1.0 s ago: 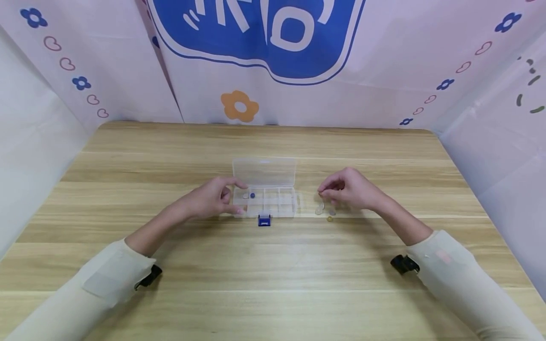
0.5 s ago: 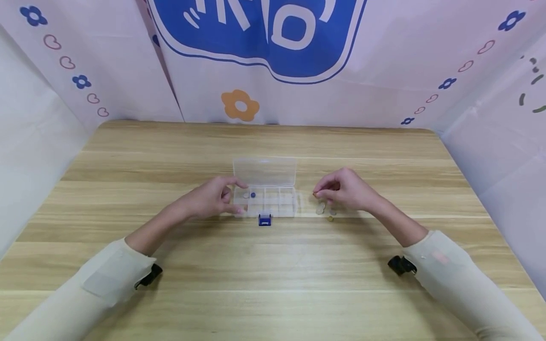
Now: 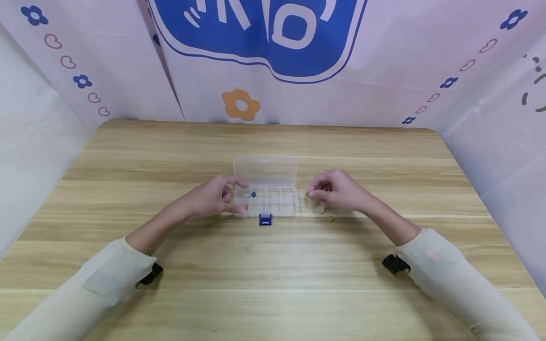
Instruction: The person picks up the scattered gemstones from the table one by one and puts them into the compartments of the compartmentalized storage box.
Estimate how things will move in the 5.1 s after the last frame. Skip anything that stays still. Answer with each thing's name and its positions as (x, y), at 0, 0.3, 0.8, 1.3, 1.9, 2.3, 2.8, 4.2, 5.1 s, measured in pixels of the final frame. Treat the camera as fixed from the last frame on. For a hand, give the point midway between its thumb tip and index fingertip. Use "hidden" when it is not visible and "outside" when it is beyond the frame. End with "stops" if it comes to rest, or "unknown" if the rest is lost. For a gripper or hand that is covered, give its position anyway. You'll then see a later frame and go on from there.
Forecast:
orange teardrop gemstone: (307, 195) (304, 195) (298, 193) (289, 193) (275, 196) (269, 199) (261, 201) (259, 206) (259, 206)
right hand: (302, 197) (300, 196) (293, 195) (284, 194) (271, 196) (265, 200) (257, 202) (271, 199) (305, 196)

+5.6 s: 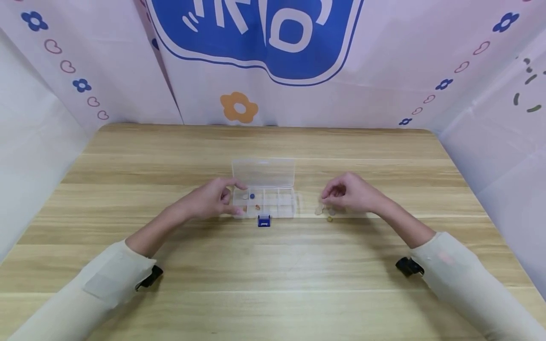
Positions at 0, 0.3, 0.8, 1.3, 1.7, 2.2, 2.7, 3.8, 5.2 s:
small clear gemstone: (332, 213) (332, 213) (330, 212) (328, 206) (324, 201) (322, 199) (321, 199) (298, 196) (277, 193)
right hand: (316, 202) (322, 210) (322, 212) (322, 207) (319, 202) (317, 202) (315, 201) (292, 197) (271, 193)

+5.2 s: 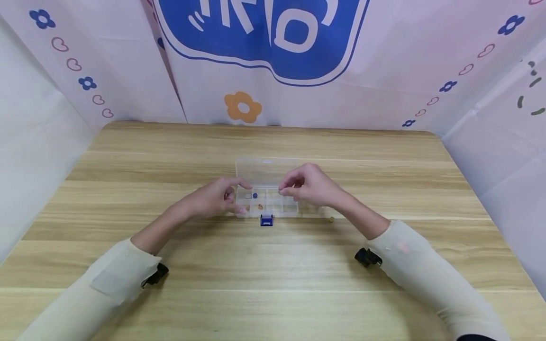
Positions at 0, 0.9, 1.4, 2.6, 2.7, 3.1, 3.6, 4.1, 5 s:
right hand: (273, 192) (269, 190) (266, 191) (308, 191) (308, 191) (312, 193) (315, 197) (314, 207) (315, 207)

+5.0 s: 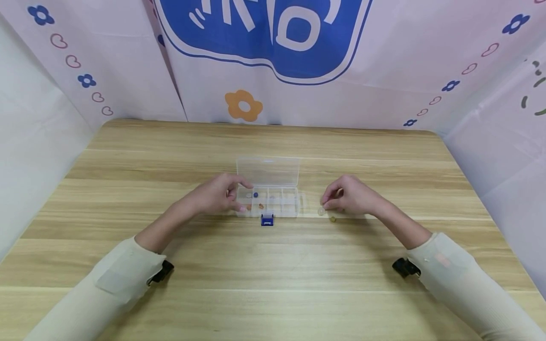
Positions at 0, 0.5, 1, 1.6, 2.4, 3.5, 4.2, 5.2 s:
clear oval gemstone: (322, 205) (321, 200) (320, 194) (315, 191) (303, 193) (285, 194) (275, 201) (278, 207)
right hand: (316, 207) (315, 202) (314, 197) (309, 194) (296, 195) (278, 196) (269, 201) (291, 194)

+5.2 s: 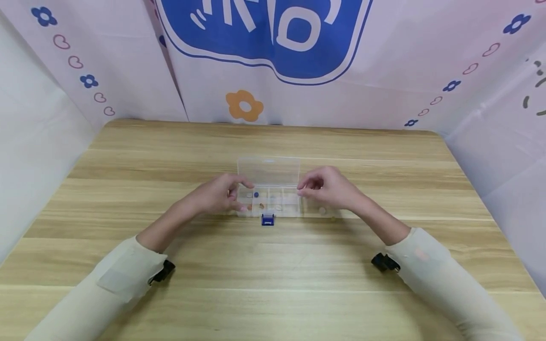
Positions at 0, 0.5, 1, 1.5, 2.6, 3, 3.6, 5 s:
small yellow gemstone: (334, 220) (334, 220) (332, 219) (332, 219) (328, 203) (321, 195) (312, 190) (294, 188)
right hand: (292, 193) (313, 201) (325, 217) (325, 219) (323, 204) (316, 197) (305, 193) (287, 190)

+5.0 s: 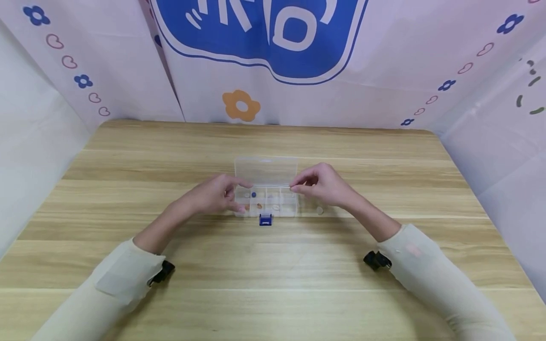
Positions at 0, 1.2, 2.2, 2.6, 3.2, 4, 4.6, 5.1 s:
pale round translucent gemstone: (320, 210) (320, 210) (320, 210) (316, 209) (316, 208) (316, 198) (308, 191) (300, 191)
right hand: (285, 189) (281, 191) (306, 202) (308, 208) (309, 209) (309, 200) (301, 192) (295, 192)

